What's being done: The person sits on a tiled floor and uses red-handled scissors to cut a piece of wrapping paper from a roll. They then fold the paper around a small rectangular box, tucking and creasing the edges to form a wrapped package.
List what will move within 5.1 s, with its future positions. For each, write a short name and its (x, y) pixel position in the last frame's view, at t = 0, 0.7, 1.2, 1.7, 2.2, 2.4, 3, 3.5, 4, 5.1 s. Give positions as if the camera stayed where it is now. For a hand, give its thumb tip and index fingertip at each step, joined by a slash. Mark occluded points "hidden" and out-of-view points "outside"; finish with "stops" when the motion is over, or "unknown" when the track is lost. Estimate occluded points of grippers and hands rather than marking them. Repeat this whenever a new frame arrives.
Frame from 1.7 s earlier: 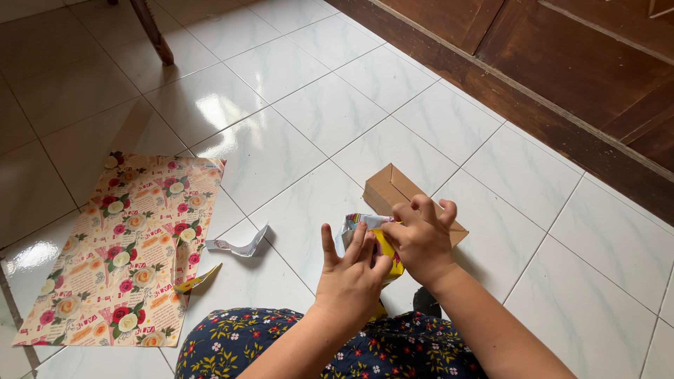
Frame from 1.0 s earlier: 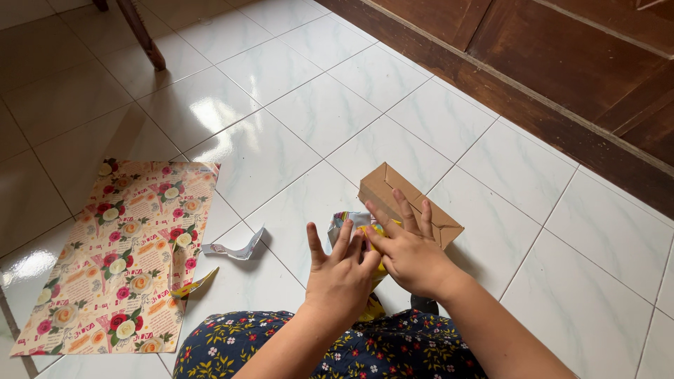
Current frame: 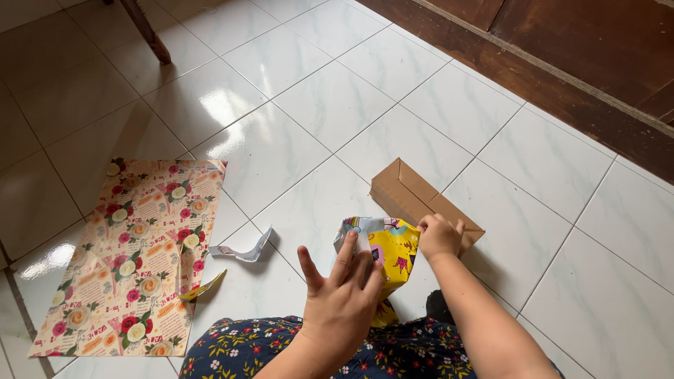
box wrapped in yellow and blue cartoon paper: (382, 256) (379, 257) (364, 267) (362, 266) (364, 265) (363, 266) (375, 257) (359, 250) (358, 260) (361, 261)
left hand: (370, 288)/(372, 261) (373, 302)/(373, 262) (383, 303)/(374, 263) (380, 305)/(374, 267) (364, 307)/(368, 269) (357, 312)/(367, 266) (369, 306)/(359, 278) (376, 278)/(311, 232) (356, 277)/(349, 266) (355, 275)/(348, 269)
right hand: (421, 227)/(420, 230) (414, 193)/(415, 189) (360, 230)/(361, 230) (360, 231)/(362, 234) (374, 254)/(359, 243) (370, 252)/(351, 238) (414, 239)/(404, 195) (389, 250)/(391, 224) (387, 277)/(385, 263) (395, 271)/(395, 268)

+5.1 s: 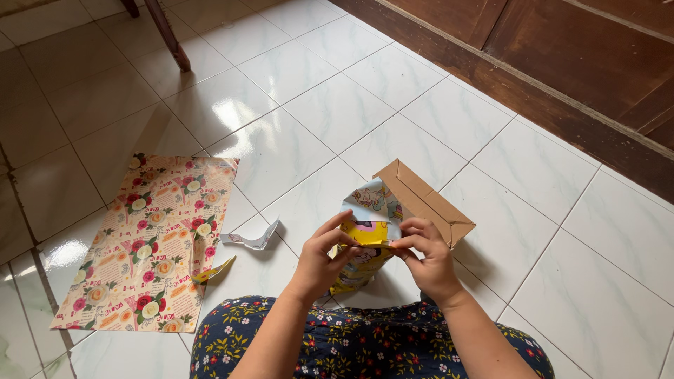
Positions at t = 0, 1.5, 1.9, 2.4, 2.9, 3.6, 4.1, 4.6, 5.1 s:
box wrapped in yellow and blue cartoon paper: (364, 240) (364, 239) (369, 235) (371, 235) (378, 226) (367, 240) (366, 246) stops
left hand: (359, 251)/(352, 246) (369, 224)/(335, 197) (377, 220)/(356, 211) (376, 214)/(351, 195) (407, 257)/(390, 242) (377, 221)/(342, 196) (379, 223)/(359, 210) stops
right hand: (394, 251)/(394, 246) (417, 228)/(424, 218) (409, 224)/(412, 225) (415, 217)/(415, 222) (425, 196)/(424, 197) (404, 202)/(403, 200) (392, 220)/(395, 221) (390, 224)/(393, 228) (389, 227)/(391, 229)

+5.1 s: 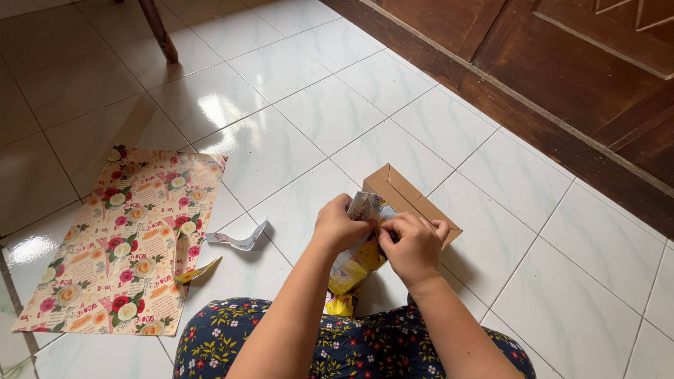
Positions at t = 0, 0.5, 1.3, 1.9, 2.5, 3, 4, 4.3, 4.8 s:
left hand: (373, 227)/(355, 215) (373, 227)/(354, 214) (374, 225)/(354, 215) (366, 218)/(353, 213) (359, 214)/(335, 199) (365, 239)/(343, 210) (363, 233)/(349, 212) (354, 223)/(355, 219) (338, 227)/(350, 212)
right hand: (382, 229)/(384, 231) (384, 224)/(388, 230) (378, 231)/(379, 232) (374, 250)/(369, 234) (391, 230)/(387, 216) (395, 223)/(394, 235) (394, 217)/(387, 207) (371, 230)/(370, 220) (384, 218)/(370, 213)

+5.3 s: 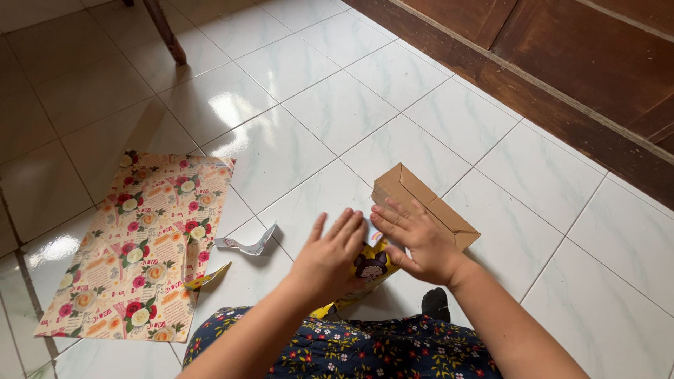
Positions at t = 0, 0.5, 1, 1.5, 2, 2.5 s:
box wrapped in yellow and blue cartoon paper: (365, 264) (366, 262) (364, 248) (371, 253) stops
left hand: (366, 282)/(362, 225) (362, 269)/(369, 242) (381, 282)/(349, 224) (363, 292)/(368, 237) (365, 289)/(373, 237) (363, 290)/(372, 241)
right hand: (384, 251)/(371, 217) (375, 265)/(370, 238) (389, 253)/(369, 232) (419, 221)/(419, 208) (408, 223)/(411, 225) (423, 205)/(425, 206)

